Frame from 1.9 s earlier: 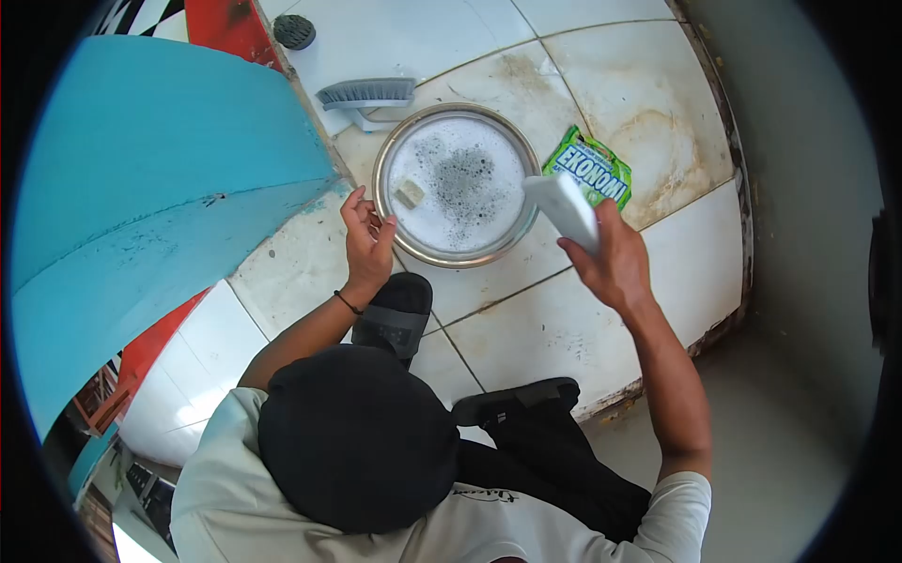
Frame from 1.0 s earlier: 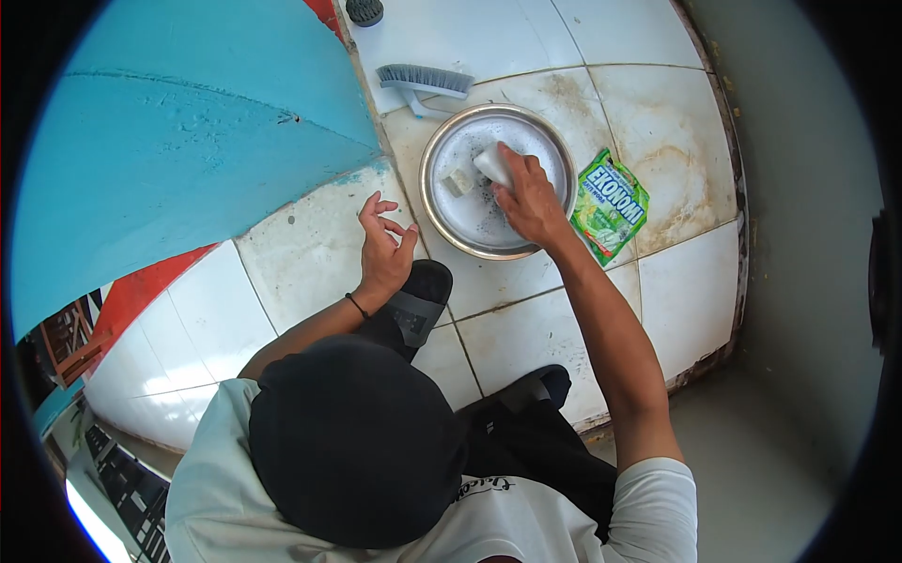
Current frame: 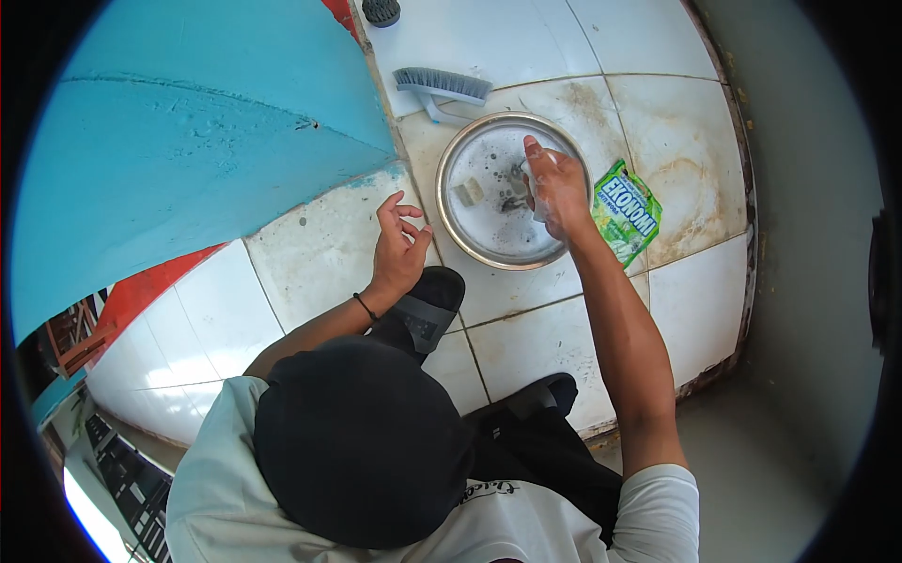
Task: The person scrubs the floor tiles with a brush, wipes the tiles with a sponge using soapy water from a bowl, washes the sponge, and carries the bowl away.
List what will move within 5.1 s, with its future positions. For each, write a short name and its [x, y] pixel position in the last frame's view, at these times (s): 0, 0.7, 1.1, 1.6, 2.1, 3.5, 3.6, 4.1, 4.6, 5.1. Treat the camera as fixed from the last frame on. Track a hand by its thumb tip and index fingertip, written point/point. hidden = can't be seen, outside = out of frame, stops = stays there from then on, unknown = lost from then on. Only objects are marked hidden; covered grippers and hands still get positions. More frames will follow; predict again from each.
white rectangular sponge: [536, 189] [523, 198] [517, 182] [534, 177] [535, 196] stops
grey scrub brush: [441, 90] [441, 90] [441, 90] [447, 76] [465, 44] [649, 330] [650, 334] [664, 334] [663, 340] [658, 354]
left hand: [428, 231]/[403, 194] [434, 191]/[417, 160] [444, 132]/[448, 110] [452, 120]/[454, 99] [486, 68]/[470, 69] [652, 365]/[631, 356] [661, 355]/[639, 352] [683, 330]/[672, 323] [620, 256]/[611, 227] [603, 219]/[593, 184]
right hand: [521, 140]/[524, 169] [518, 209]/[511, 198] [513, 183]/[522, 179] [532, 163]/[525, 182] [723, 247]/[723, 278] [701, 363]/[700, 365] [682, 364]/[683, 357] [656, 347]/[662, 347] [674, 355]/[670, 359] [656, 374]/[656, 379]

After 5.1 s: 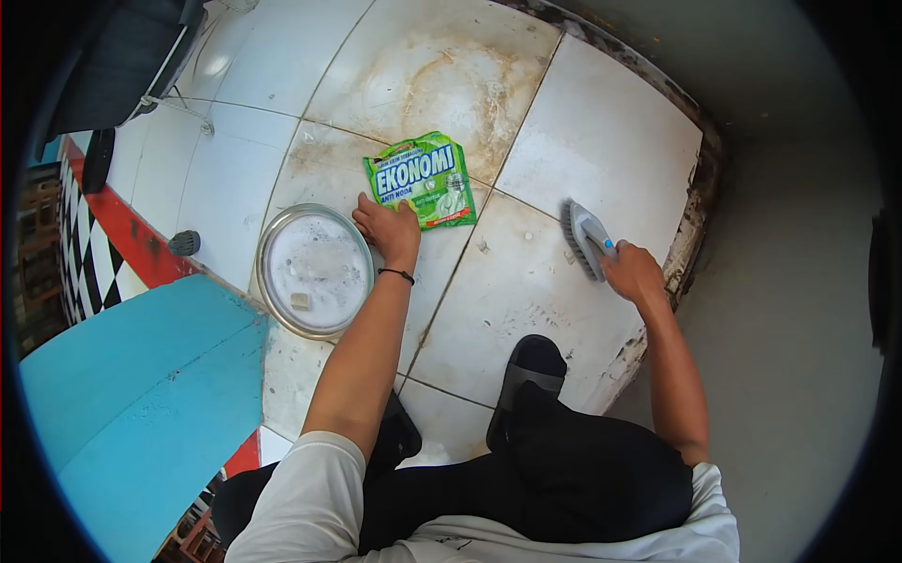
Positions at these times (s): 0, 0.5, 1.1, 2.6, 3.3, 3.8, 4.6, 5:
grey scrub brush: [589, 239] [644, 258] stops
green Ekonomi soap pouch: [420, 183] [509, 189] [507, 188] [499, 184] stops
left hand: [402, 205]/[363, 197] [485, 214]/[454, 190] [497, 239]/[485, 202] [517, 256]/[506, 214] [526, 259]/[506, 214] [512, 227]/[492, 181] [507, 229]/[481, 183] [508, 232]/[480, 186]
right hand: [606, 261]/[620, 260] [567, 247]/[592, 203] [509, 257]/[532, 208] [494, 231]/[516, 180] [489, 209]/[521, 167] [473, 195]/[503, 152] [489, 193]/[517, 152] [487, 187]/[519, 151]

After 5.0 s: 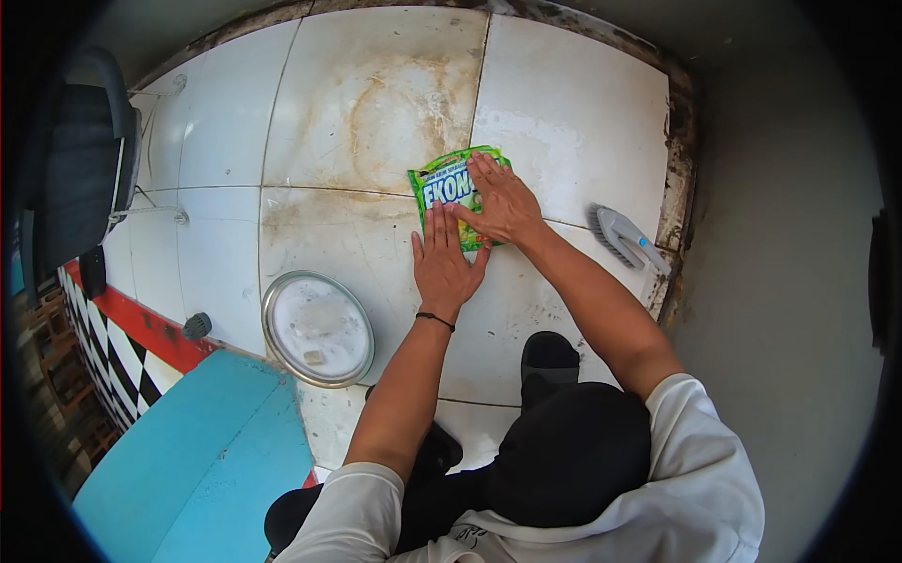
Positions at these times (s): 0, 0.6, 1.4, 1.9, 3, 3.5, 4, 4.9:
grey scrub brush: [624, 238] [624, 238] [624, 238] [509, 150] [501, 184] [498, 144] [497, 103] [646, 103]
green Ekonomi soap pouch: [459, 198] [458, 204] [442, 239] [393, 238] [371, 217] stops
right hand: [451, 207]/[475, 158] [458, 219]/[481, 164] [567, 212]/[585, 188] [511, 145]/[538, 144] [502, 193]/[519, 191] [497, 158]/[513, 154] [504, 117]/[515, 112] [649, 93]/[662, 99]

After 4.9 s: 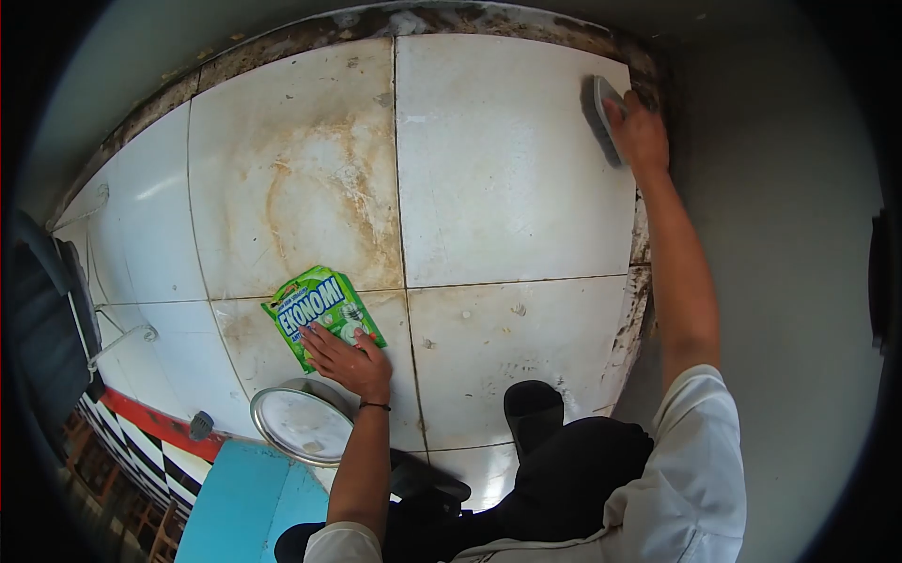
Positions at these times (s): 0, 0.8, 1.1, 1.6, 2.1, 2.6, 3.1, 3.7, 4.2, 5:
grey scrub brush: [606, 118] [453, 175] [621, 171] [609, 190] [589, 239] [508, 214] [523, 96] [476, 73] [466, 49] [408, 38]
right hand: [609, 103]/[625, 105] [460, 186]/[478, 177] [622, 157]/[637, 163] [614, 179]/[628, 182] [590, 235]/[605, 239] [511, 220]/[530, 216] [522, 81]/[539, 78] [480, 60]/[501, 53] [466, 30]/[488, 25] [414, 24]/[436, 16]

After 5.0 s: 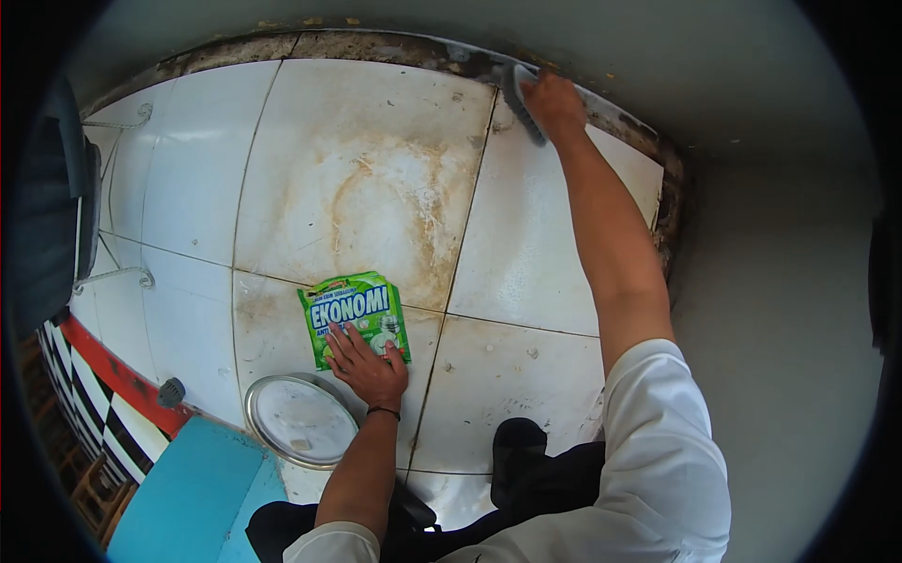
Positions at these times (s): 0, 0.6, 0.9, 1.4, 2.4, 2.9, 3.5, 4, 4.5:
grey scrub brush: [524, 101] [522, 140] [503, 159] [508, 141] [501, 127] [488, 163] [469, 233] [474, 225] [469, 242]
right hand: [523, 87]/[539, 86] [523, 119]/[541, 116] [501, 142]/[518, 137] [510, 127]/[529, 127] [499, 116]/[513, 117] [488, 152]/[507, 153] [470, 235]/[489, 230] [476, 225]/[495, 219] [473, 237]/[493, 234]

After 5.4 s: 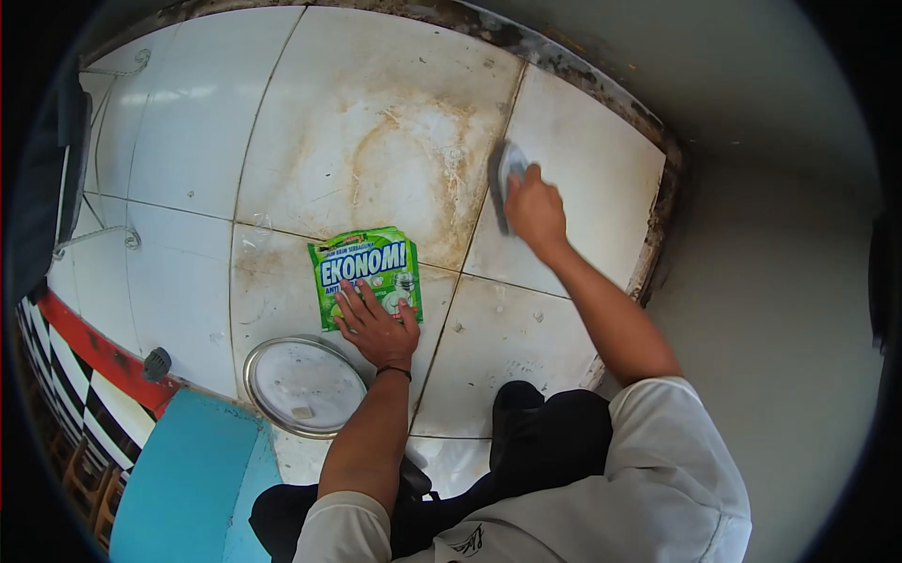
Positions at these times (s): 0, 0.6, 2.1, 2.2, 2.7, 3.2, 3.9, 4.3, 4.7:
grey scrub brush: [507, 183] [490, 236] [553, 157] [498, 209] [513, 212] [548, 207] [489, 257] [509, 240] [607, 196]
right hand: [510, 180]/[528, 180] [490, 243]/[508, 241] [550, 147]/[561, 147] [504, 213]/[516, 205] [517, 214]/[532, 207] [550, 201]/[563, 201] [497, 262]/[509, 257] [513, 250]/[526, 246] [604, 186]/[612, 191]

